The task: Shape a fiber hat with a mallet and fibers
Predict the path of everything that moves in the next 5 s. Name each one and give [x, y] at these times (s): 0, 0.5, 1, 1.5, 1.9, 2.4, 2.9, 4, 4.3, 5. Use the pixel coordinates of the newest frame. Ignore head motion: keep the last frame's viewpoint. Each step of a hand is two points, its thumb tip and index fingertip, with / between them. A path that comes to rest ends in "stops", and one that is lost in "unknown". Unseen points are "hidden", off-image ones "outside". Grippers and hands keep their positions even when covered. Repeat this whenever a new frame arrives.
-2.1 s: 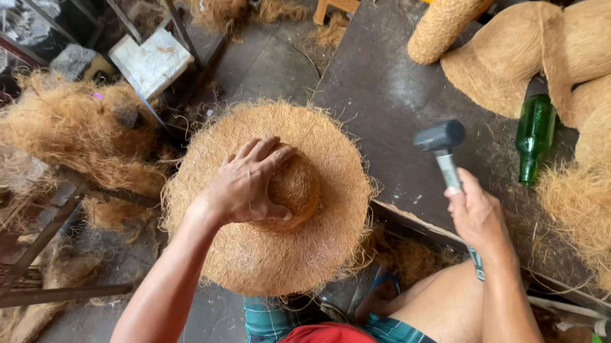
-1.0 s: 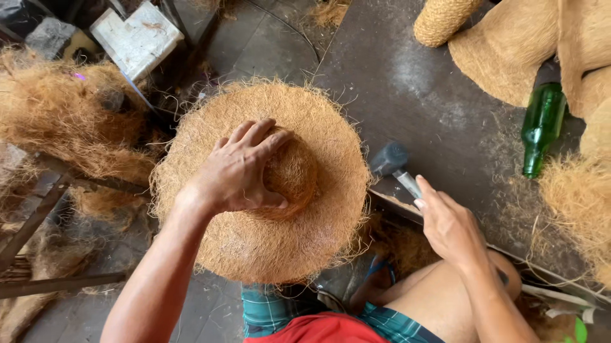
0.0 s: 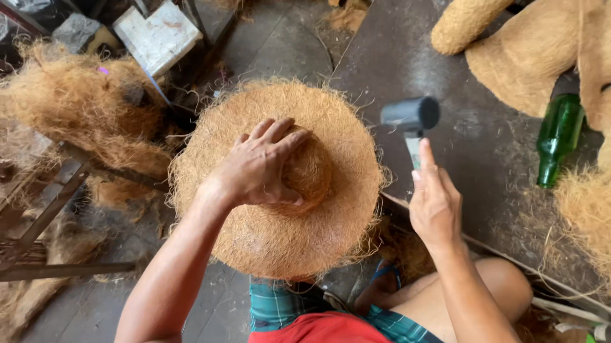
black rubber mallet: [415, 146] [385, 157] [403, 156] [402, 176] [387, 180] [396, 168] [404, 149] [406, 175] [419, 172] [409, 160]
left hand: [300, 207]/[307, 129] [300, 210]/[302, 131] [311, 190]/[299, 130] [314, 189]/[306, 127] [310, 186]/[305, 125] [307, 190]/[317, 126] [306, 189]/[314, 127] [305, 200]/[314, 133] [305, 200]/[314, 132] [295, 199]/[306, 134]
right hand: [418, 174]/[425, 143] [398, 184]/[390, 154] [415, 188]/[418, 151] [406, 202]/[411, 170] [399, 205]/[393, 177] [401, 196]/[399, 163] [411, 175]/[414, 140] [416, 202]/[417, 168] [424, 201]/[432, 169] [420, 188]/[423, 152]

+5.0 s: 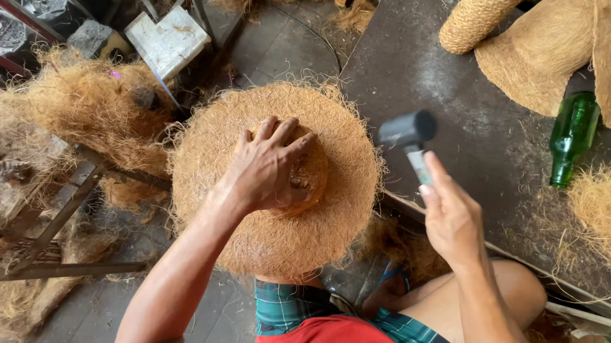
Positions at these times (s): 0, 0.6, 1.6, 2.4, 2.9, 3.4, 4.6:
wide-brimmed fiber hat with frayed edge: [279, 178] [281, 171] [279, 171] [285, 167] [290, 169] [280, 174] [279, 171]
black rubber mallet: [417, 160] [392, 168] [408, 171] [412, 158] [389, 172] [445, 168] [390, 152]
left hand: [303, 199]/[313, 135] [308, 199]/[315, 133] [308, 189]/[318, 126] [298, 188]/[325, 133] [316, 180]/[289, 115] [316, 191]/[307, 119] [308, 189]/[309, 124]
right hand: [428, 188]/[431, 152] [406, 197]/[397, 164] [418, 198]/[415, 168] [418, 183]/[420, 151] [402, 197]/[395, 165] [449, 194]/[463, 168] [403, 177]/[396, 151]

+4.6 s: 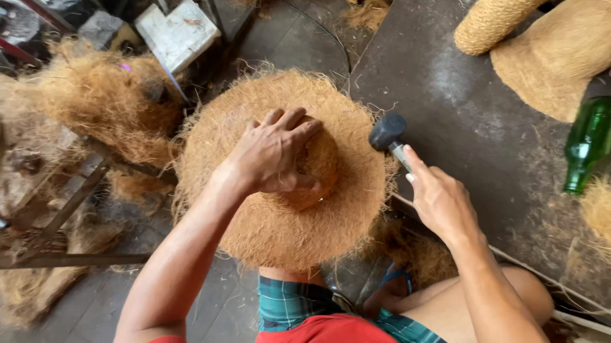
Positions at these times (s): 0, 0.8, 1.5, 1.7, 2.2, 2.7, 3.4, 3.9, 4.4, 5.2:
wide-brimmed fiber hat with frayed edge: [288, 169] [288, 174] [281, 180] [279, 179] [281, 173] [291, 173] [280, 175] [280, 173] [288, 172] [276, 163]
black rubber mallet: [400, 153] [409, 168] [420, 167] [398, 175] [398, 182] [404, 180] [406, 175] [399, 176] [395, 180] [494, 168]
left hand: [317, 188]/[320, 122] [318, 189]/[314, 126] [302, 194]/[320, 139] [294, 187]/[321, 140] [295, 167]/[328, 137] [324, 171]/[295, 106] [314, 185]/[310, 122] [310, 183]/[310, 121] [320, 184]/[298, 110] [315, 171]/[301, 102]
right hand: [413, 179]/[406, 152] [422, 199]/[417, 155] [418, 196]/[417, 166] [415, 204]/[405, 176] [410, 211]/[407, 181] [419, 209]/[412, 180] [417, 196]/[414, 167] [411, 203]/[408, 174] [410, 208]/[405, 176] [483, 196]/[523, 162]

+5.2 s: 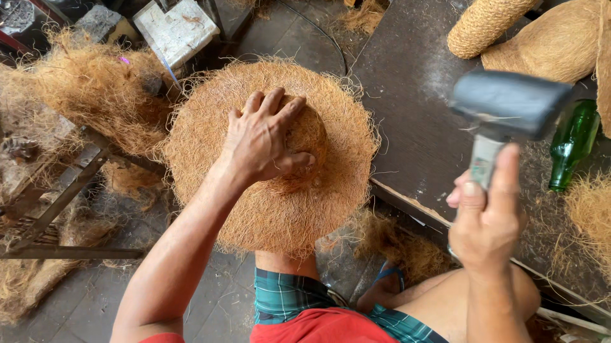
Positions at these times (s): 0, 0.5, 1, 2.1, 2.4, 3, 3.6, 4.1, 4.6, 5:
wide-brimmed fiber hat with frayed edge: [276, 152] [279, 150] [290, 151] [283, 145] [289, 149] [290, 149] [294, 153] [279, 150] [279, 149] [284, 147]
black rubber mallet: [485, 157] [392, 168] [395, 170] [395, 169] [421, 181] [419, 200] [411, 191] [488, 167] [391, 165] [390, 158]
left hand: [314, 162]/[302, 94] [309, 156]/[303, 99] [316, 161]/[289, 97] [302, 160]/[303, 98] [303, 162]/[304, 100] [307, 162]/[303, 100] [322, 153]/[297, 99] [302, 161]/[305, 106] [306, 160]/[308, 105] [307, 161]/[310, 105]
right hand: [475, 184]/[512, 150] [402, 198]/[396, 167] [406, 202]/[401, 170] [416, 192]/[415, 161] [427, 184]/[416, 164] [428, 199]/[402, 182] [414, 203]/[410, 177] [476, 189]/[517, 159] [405, 193]/[398, 164] [405, 182]/[399, 150]

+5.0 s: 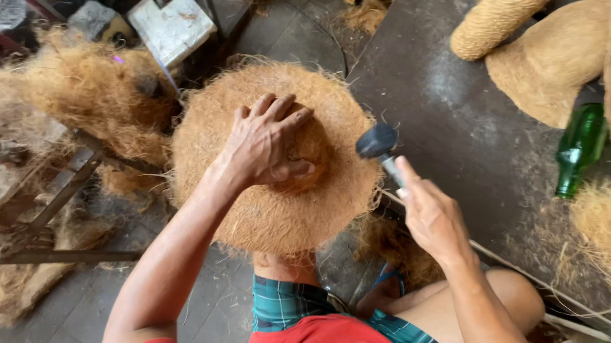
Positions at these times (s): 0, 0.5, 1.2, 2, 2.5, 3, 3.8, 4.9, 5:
black rubber mallet: [391, 167] [394, 167] [389, 170] [390, 177] [429, 167] [395, 167] [395, 192] [391, 176] [399, 168]
left hand: [306, 170]/[310, 112] [317, 154]/[282, 97] [298, 166]/[295, 103] [309, 158]/[283, 100] [302, 164]/[307, 108] [305, 169]/[310, 110] [306, 151]/[280, 88] [307, 169]/[310, 109] [309, 168]/[312, 108]
right hand: [407, 191]/[401, 159] [408, 194]/[399, 163] [406, 198]/[400, 164] [406, 203]/[398, 172] [430, 196]/[446, 167] [411, 196]/[403, 160] [410, 224]/[405, 188] [404, 207]/[397, 176] [412, 196]/[411, 162]

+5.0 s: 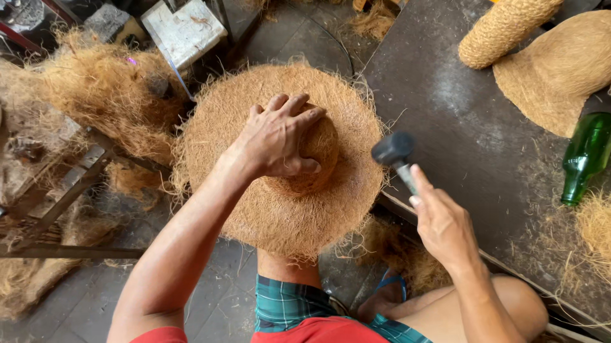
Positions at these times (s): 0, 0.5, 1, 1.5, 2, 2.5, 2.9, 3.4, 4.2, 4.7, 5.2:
black rubber mallet: [405, 172] [403, 165] [408, 170] [407, 176] [401, 190] [405, 198] [425, 196] [409, 182] [404, 162] [419, 135] [404, 160]
left hand: [316, 170]/[321, 112] [317, 170]/[324, 108] [316, 163]/[309, 103] [315, 178]/[319, 118] [319, 180]/[321, 114] [328, 172]/[319, 103] [313, 170]/[308, 101] [313, 170]/[313, 109] [313, 169]/[319, 108] [314, 171]/[325, 110] [314, 184]/[328, 124]
right hand: [417, 201]/[417, 167] [413, 193]/[408, 160] [418, 197]/[418, 158] [419, 203]/[415, 170] [413, 221]/[409, 187] [416, 228]/[415, 194] [423, 224]/[438, 180] [423, 213]/[419, 178] [412, 189]/[409, 157] [424, 160]/[428, 127] [418, 189]/[409, 156]

